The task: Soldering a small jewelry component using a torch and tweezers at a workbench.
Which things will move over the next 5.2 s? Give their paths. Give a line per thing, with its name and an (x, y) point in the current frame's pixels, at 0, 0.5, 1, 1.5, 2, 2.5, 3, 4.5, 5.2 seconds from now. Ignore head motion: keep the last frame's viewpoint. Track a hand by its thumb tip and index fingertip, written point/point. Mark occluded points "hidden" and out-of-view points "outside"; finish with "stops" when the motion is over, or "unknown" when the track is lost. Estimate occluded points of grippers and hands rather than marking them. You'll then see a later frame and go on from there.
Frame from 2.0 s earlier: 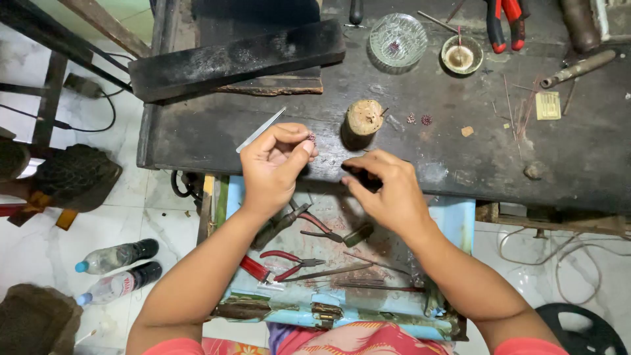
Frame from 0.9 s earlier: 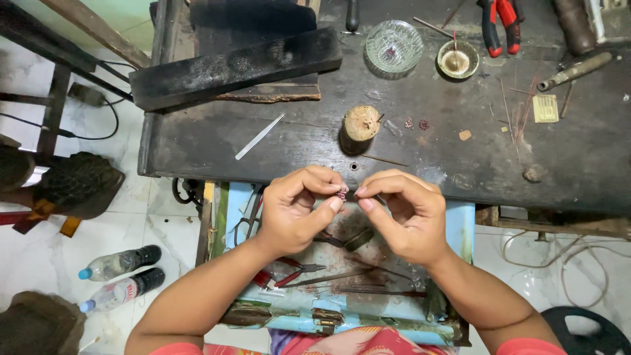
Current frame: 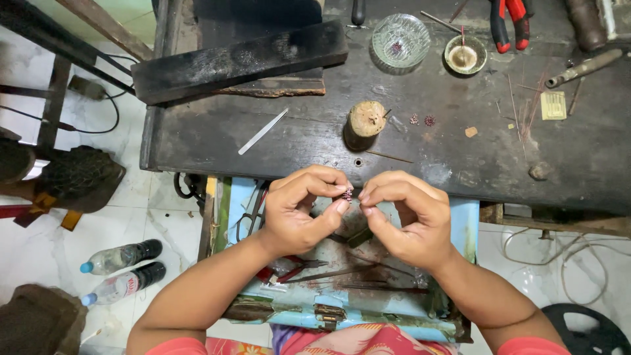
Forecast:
small jewelry piece with red stones: (347, 194) (350, 201) (350, 200) (352, 199) (353, 201) (353, 200) (353, 200) (317, 151) (347, 179)
left hand: (349, 199)/(343, 195) (351, 204)/(345, 199) (351, 203)/(347, 198) (351, 203)/(348, 197) (352, 206)/(350, 200) (353, 205)/(349, 202) (350, 204)/(347, 202) (312, 154)/(310, 151) (341, 182)/(340, 180)
right hand: (363, 200)/(367, 205) (362, 205)/(367, 205) (362, 206)/(369, 205) (360, 207)/(368, 207) (359, 211)/(364, 210) (358, 210)/(365, 207) (363, 204)/(366, 197) (324, 187)/(321, 178) (360, 186)/(366, 185)

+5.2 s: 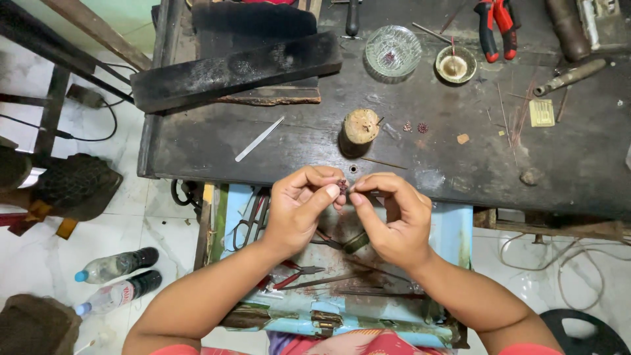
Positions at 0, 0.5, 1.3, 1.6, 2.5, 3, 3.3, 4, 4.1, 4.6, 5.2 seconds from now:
left hand: (336, 188)/(335, 186) (339, 188)/(338, 186) (340, 187)/(338, 186) (341, 187)/(337, 187) (335, 184)/(332, 186) (331, 182)/(329, 184) (332, 182)/(329, 184) (335, 184)/(333, 189) (335, 183)/(331, 190) (336, 186)/(331, 193) (339, 191)/(334, 199)
right hand: (355, 192)/(360, 190) (353, 188)/(360, 188) (353, 187)/(360, 192) (353, 188)/(361, 193) (345, 189)/(348, 190) (347, 186)/(354, 183) (345, 188)/(349, 188) (342, 188)/(349, 192) (343, 187)/(349, 191) (344, 190)/(349, 193) (345, 197)/(352, 199)

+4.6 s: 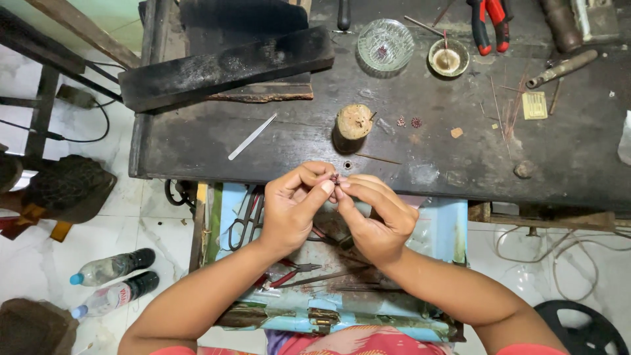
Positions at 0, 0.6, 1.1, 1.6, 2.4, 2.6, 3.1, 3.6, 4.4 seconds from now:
small jewelry piece with red stones: (335, 179) (336, 184) (393, 192) (402, 194) (406, 204) (406, 202) (398, 196) (393, 200) (387, 203)
left hand: (328, 183)/(324, 190) (332, 187)/(327, 196) (389, 193)/(394, 189) (397, 197)/(396, 200) (399, 208)/(400, 208) (398, 205)/(399, 205) (390, 191)/(388, 191) (383, 196)/(385, 198) (376, 209)/(379, 208)
right hand: (337, 186)/(341, 189) (337, 193)/(344, 195) (385, 192)/(402, 185) (393, 198)/(413, 194) (396, 206)/(428, 201) (393, 206)/(419, 204) (389, 200)/(433, 191) (384, 202)/(406, 195) (380, 206)/(395, 201)

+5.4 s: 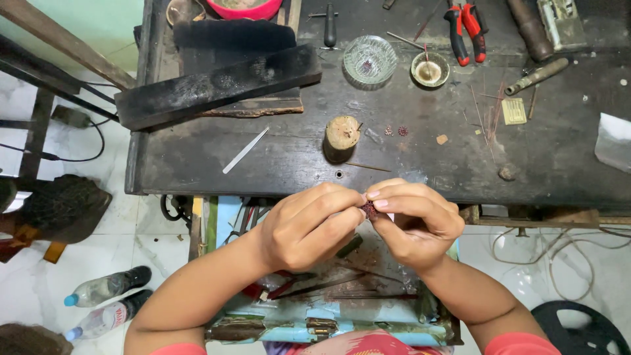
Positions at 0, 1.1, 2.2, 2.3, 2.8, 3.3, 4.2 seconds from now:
small jewelry piece with red stones: (369, 210) (369, 209) (370, 205) (371, 203) (368, 197) (367, 200) (361, 197)
left hand: (359, 217)/(361, 216) (357, 214)/(360, 215) (362, 215)/(364, 207) (361, 209)/(364, 204) (360, 198)/(358, 196) (360, 204)/(362, 203) (354, 203)/(356, 199)
right hand: (364, 210)/(377, 207) (365, 206)/(376, 207) (367, 205)/(390, 199) (369, 206)/(396, 198) (363, 201)/(397, 191) (360, 202)/(384, 197) (359, 197)/(370, 198)

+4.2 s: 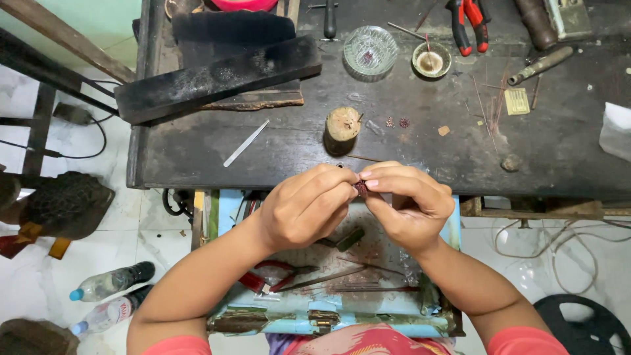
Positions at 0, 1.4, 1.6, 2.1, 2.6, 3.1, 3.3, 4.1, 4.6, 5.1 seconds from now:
small jewelry piece with red stones: (361, 187) (355, 175) (290, 143) (294, 128) (300, 132) (301, 134) stops
left hand: (354, 193)/(356, 188) (347, 173)/(351, 166) (283, 148)/(284, 144) (291, 136)/(289, 121) (297, 139)/(296, 124) (300, 141)/(300, 127) stops
right hand: (360, 188)/(371, 188) (357, 183)/(377, 160) (338, 172)/(343, 163) (380, 139)/(378, 132) (395, 127)/(398, 123) (391, 151)/(400, 145) (365, 189)/(367, 183) (381, 200)/(384, 182) (380, 209)/(378, 203) (381, 205)/(384, 190)

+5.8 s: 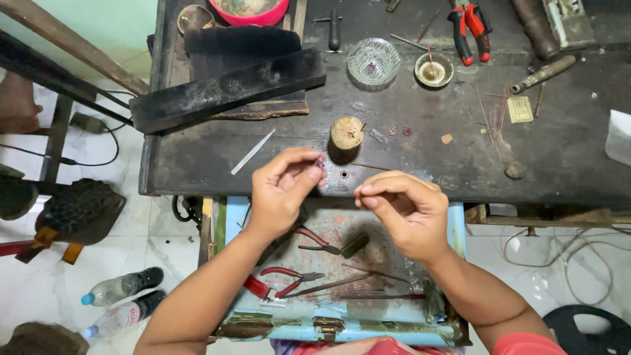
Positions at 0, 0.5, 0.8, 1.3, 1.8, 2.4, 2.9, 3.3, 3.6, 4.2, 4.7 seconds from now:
small jewelry piece with red stones: (320, 164) (338, 193) (341, 196) (341, 196) (341, 195) (339, 198) (342, 194) stops
left hand: (318, 171)/(318, 155) (335, 202)/(334, 183) (338, 206)/(335, 189) (336, 203)/(335, 190) (337, 203)/(335, 190) (338, 202)/(333, 193) (336, 202)/(338, 188) (339, 200)/(339, 188) (338, 199)/(338, 187) (337, 201)/(336, 190) (337, 200)/(338, 192)
right hand: (362, 196)/(363, 194) (354, 201)/(353, 201) (354, 202)/(362, 194) (353, 203)/(367, 192) (352, 201)/(363, 192) (349, 208)/(365, 190) (351, 200)/(366, 189) (351, 198)/(366, 188) (350, 198)/(365, 187) stops

